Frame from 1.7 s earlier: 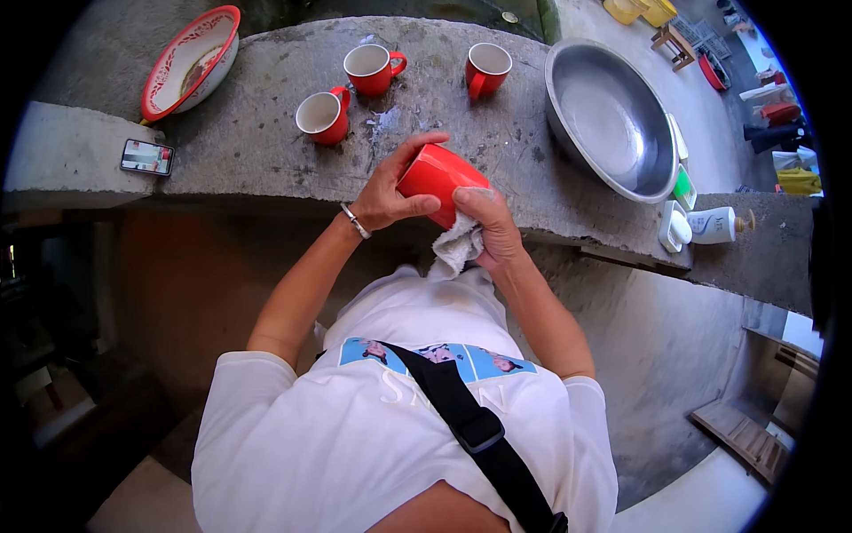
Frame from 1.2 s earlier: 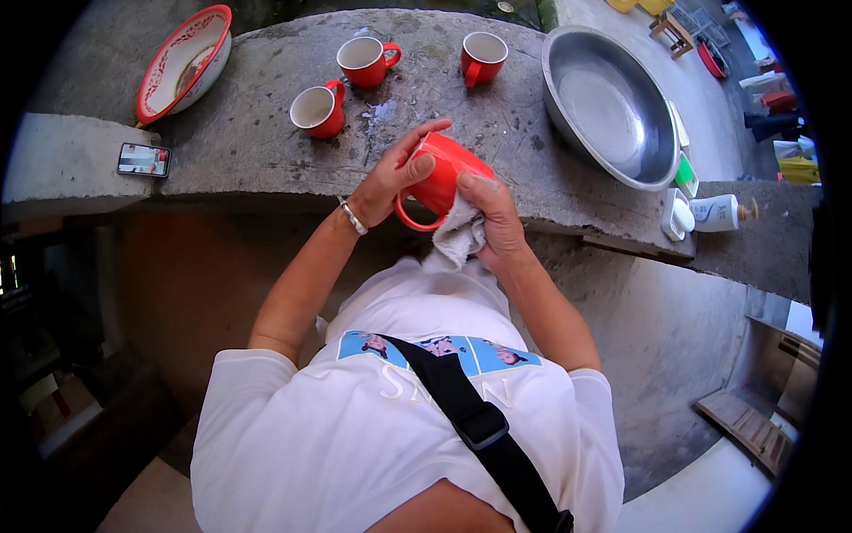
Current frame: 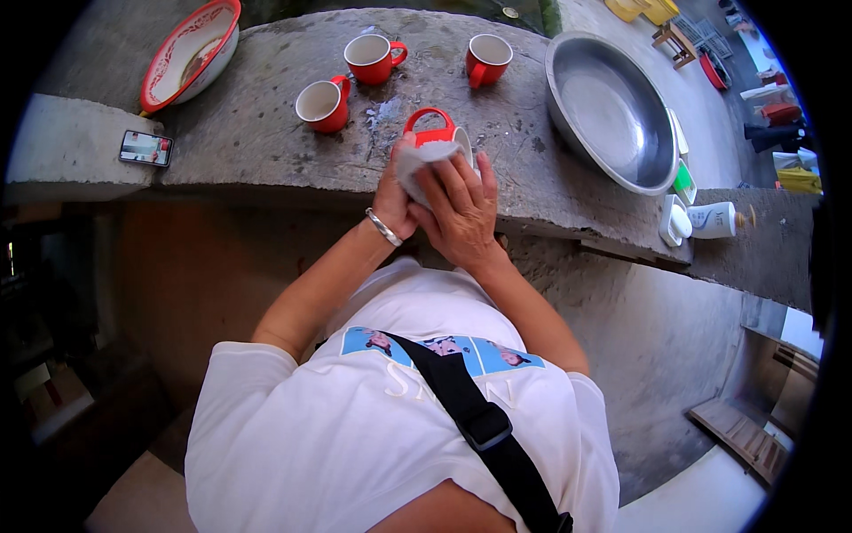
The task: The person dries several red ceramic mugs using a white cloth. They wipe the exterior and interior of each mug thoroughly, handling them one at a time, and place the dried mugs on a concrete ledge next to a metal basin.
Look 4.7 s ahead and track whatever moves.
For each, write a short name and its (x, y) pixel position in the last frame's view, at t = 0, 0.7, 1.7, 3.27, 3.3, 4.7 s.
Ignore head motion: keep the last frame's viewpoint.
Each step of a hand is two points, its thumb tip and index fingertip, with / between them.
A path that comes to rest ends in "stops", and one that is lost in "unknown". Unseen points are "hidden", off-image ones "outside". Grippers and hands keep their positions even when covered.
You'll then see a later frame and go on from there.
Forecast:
red ceramic mug: (437, 141) (432, 130) (431, 172) (415, 195) (415, 193) (409, 180)
white cloth: (425, 167) (406, 141) (466, 199) (459, 165) (459, 163) (444, 196)
left hand: (402, 134)/(438, 138) (388, 136)/(410, 127) (413, 157)/(412, 133) (380, 174)/(426, 152) (381, 173)/(426, 152) (417, 148)/(437, 153)
right hand: (412, 206)/(423, 170) (417, 182)/(417, 154) (483, 136)/(452, 136) (464, 166)/(464, 164) (467, 164)/(467, 164) (453, 184)/(452, 136)

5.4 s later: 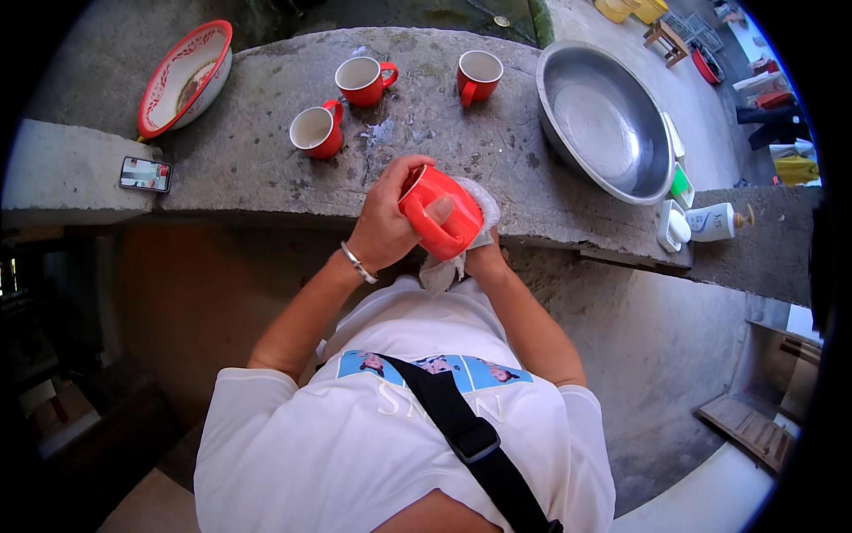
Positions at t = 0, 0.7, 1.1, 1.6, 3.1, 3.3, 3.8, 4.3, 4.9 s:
red ceramic mug: (441, 212) (416, 229) (444, 217) (443, 213) (459, 172) (476, 201) (441, 176) (442, 178) (463, 199)
white cloth: (471, 227) (454, 233) (496, 218) (487, 217) (465, 217) (525, 167) (449, 212) (497, 219) (541, 179)
left hand: (445, 206)/(430, 162) (427, 201)/(424, 190) (445, 245)/(433, 155) (450, 209)/(442, 173) (433, 188)/(453, 203) (447, 203)/(461, 215) (432, 201)/(443, 198) (416, 184)/(432, 179) (455, 230)/(448, 208)
right hand: (443, 205)/(444, 187) (453, 207)/(448, 180) (449, 209)/(454, 188) (479, 182)/(485, 170) (470, 189)/(502, 147) (522, 149)/(483, 146) (451, 196)/(485, 149) (472, 199)/(481, 159) (533, 176)/(522, 140)

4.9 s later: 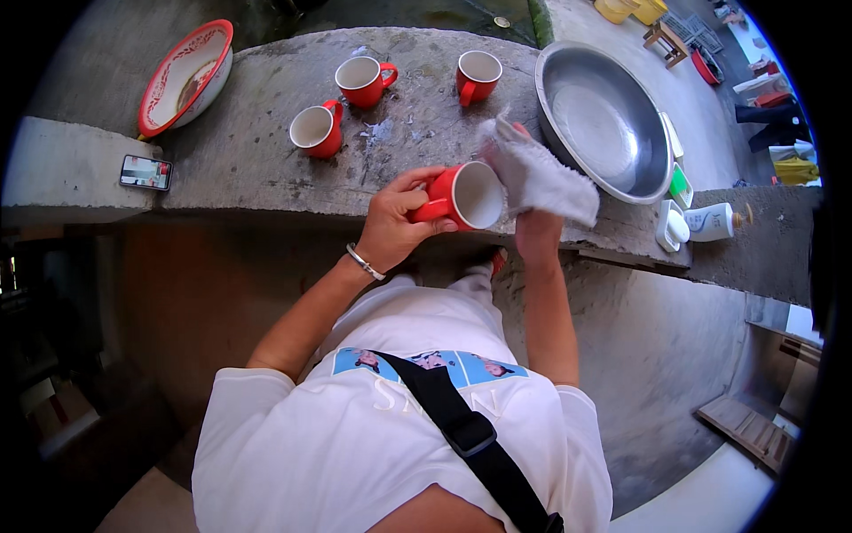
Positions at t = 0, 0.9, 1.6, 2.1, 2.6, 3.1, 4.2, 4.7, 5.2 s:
red ceramic mug: (462, 197) (434, 173) (436, 172) (439, 173) (432, 200) (439, 180) (437, 197) (445, 192) (430, 219)
white cloth: (539, 177) (517, 171) (462, 210) (487, 169) (457, 256) (473, 196) (492, 188) (475, 205) (456, 197)
left hand: (454, 228)/(447, 207) (430, 200)/(411, 206) (426, 202)/(398, 200) (431, 198)/(410, 205) (408, 219)/(399, 202) (421, 205)/(403, 207) (428, 217)/(415, 199) (430, 216)/(409, 201) (420, 169)/(430, 143)
right hand: (531, 174)/(520, 138) (496, 180)/(502, 167) (452, 223)/(447, 183) (482, 165)/(468, 154) (456, 236)/(435, 221) (452, 196)/(451, 174) (481, 223)/(491, 188) (450, 199)/(446, 180) (458, 202)/(444, 169)

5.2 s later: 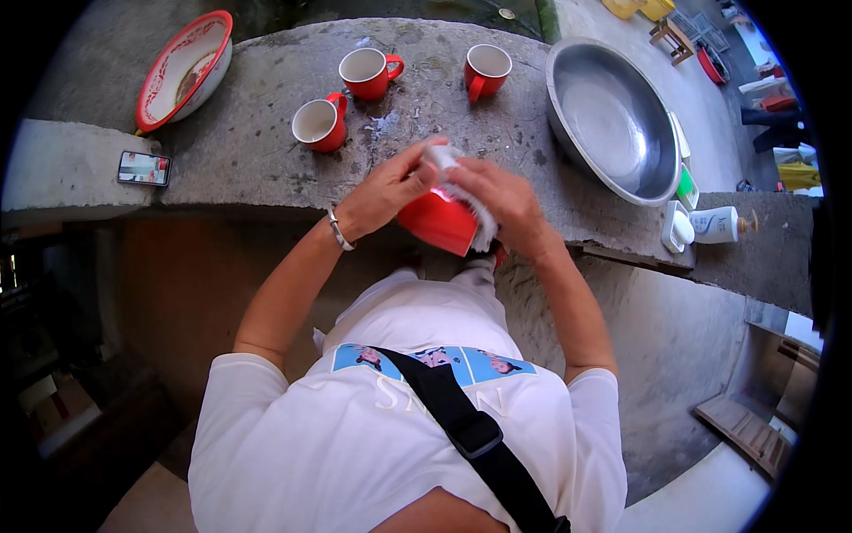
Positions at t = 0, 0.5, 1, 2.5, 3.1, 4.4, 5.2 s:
red ceramic mug: (439, 220) (461, 217) (460, 182) (434, 103) stops
red ceramic mug: (319, 124) (319, 124) (319, 124) (374, 147) (405, 237) (416, 205) (451, 231)
white cloth: (466, 197) (479, 191) (498, 201) (430, 164) (444, 204) (460, 203) (490, 245)
left hand: (431, 168)/(439, 140) (458, 172)/(455, 169) (452, 177)/(422, 133) (363, 147)/(381, 127) (437, 223)/(387, 183) (389, 186)/(384, 151) (437, 207)/(419, 176)
right hand: (467, 202)/(454, 168) (473, 195)/(466, 167) (466, 185)/(455, 183) (417, 166)/(427, 113) (427, 220)/(420, 182) (447, 188)/(433, 172) (456, 248)/(453, 220)

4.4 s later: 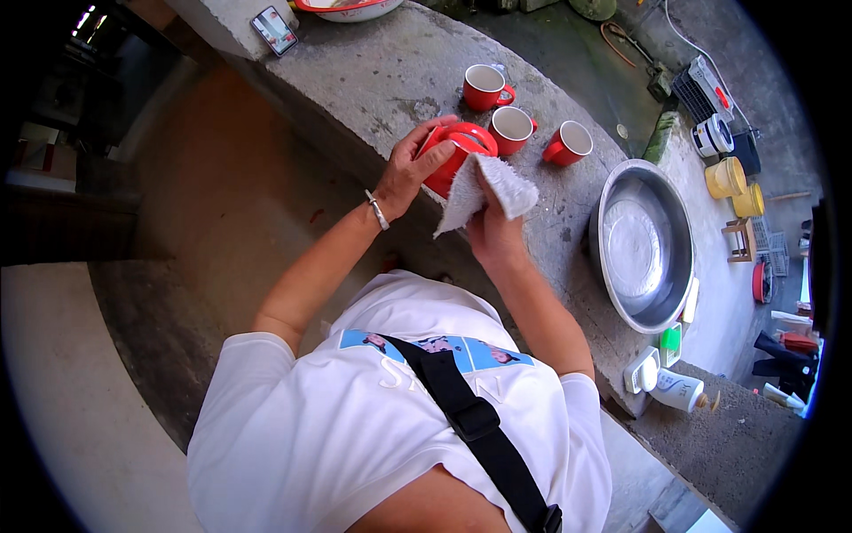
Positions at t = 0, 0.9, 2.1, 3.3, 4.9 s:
red ceramic mug: (455, 155) (468, 181) (407, 186) (417, 190) (421, 229)
white cloth: (485, 192) (488, 233) (445, 225) (433, 247) (445, 187)
left hand: (444, 140)/(455, 122) (467, 174)/(468, 151) (399, 160)/(415, 152) (406, 150)/(432, 159) (424, 223)/(444, 222)
right hand: (482, 173)/(480, 159) (461, 220)/(473, 193) (424, 213)/(432, 192) (406, 226)/(418, 195) (435, 239)/(441, 192)

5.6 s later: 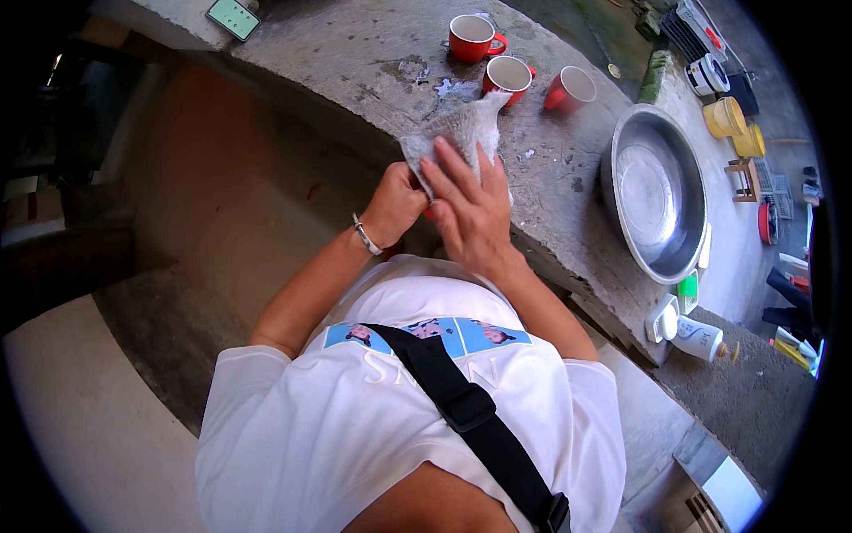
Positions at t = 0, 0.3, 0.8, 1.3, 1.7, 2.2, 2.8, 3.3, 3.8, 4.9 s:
red ceramic mug: (429, 209) (462, 183) (456, 178) (451, 174) (439, 175) (452, 168) (451, 176) (451, 193) (452, 211) (465, 164)
white cloth: (461, 137) (507, 192) (469, 146) (481, 199) (467, 160) (492, 198) (498, 181) (492, 196) (455, 149) (474, 218)
left hand: (447, 185)/(449, 179) (457, 214)/(460, 197) (449, 205)/(450, 201) (455, 207)/(458, 195) (448, 218)/(449, 211) (442, 183)/(457, 175) (438, 203)/(447, 192) (444, 218)/(450, 206) (439, 227)/(448, 218) (458, 202)/(459, 183)
right hand: (440, 199)/(434, 161) (493, 136)/(467, 137) (438, 204)/(446, 158) (478, 142)/(464, 151) (459, 157)/(454, 143) (512, 144)/(476, 137) (516, 144)/(485, 145) (477, 153)/(453, 140) (477, 199)/(446, 160) (502, 163)/(472, 153)

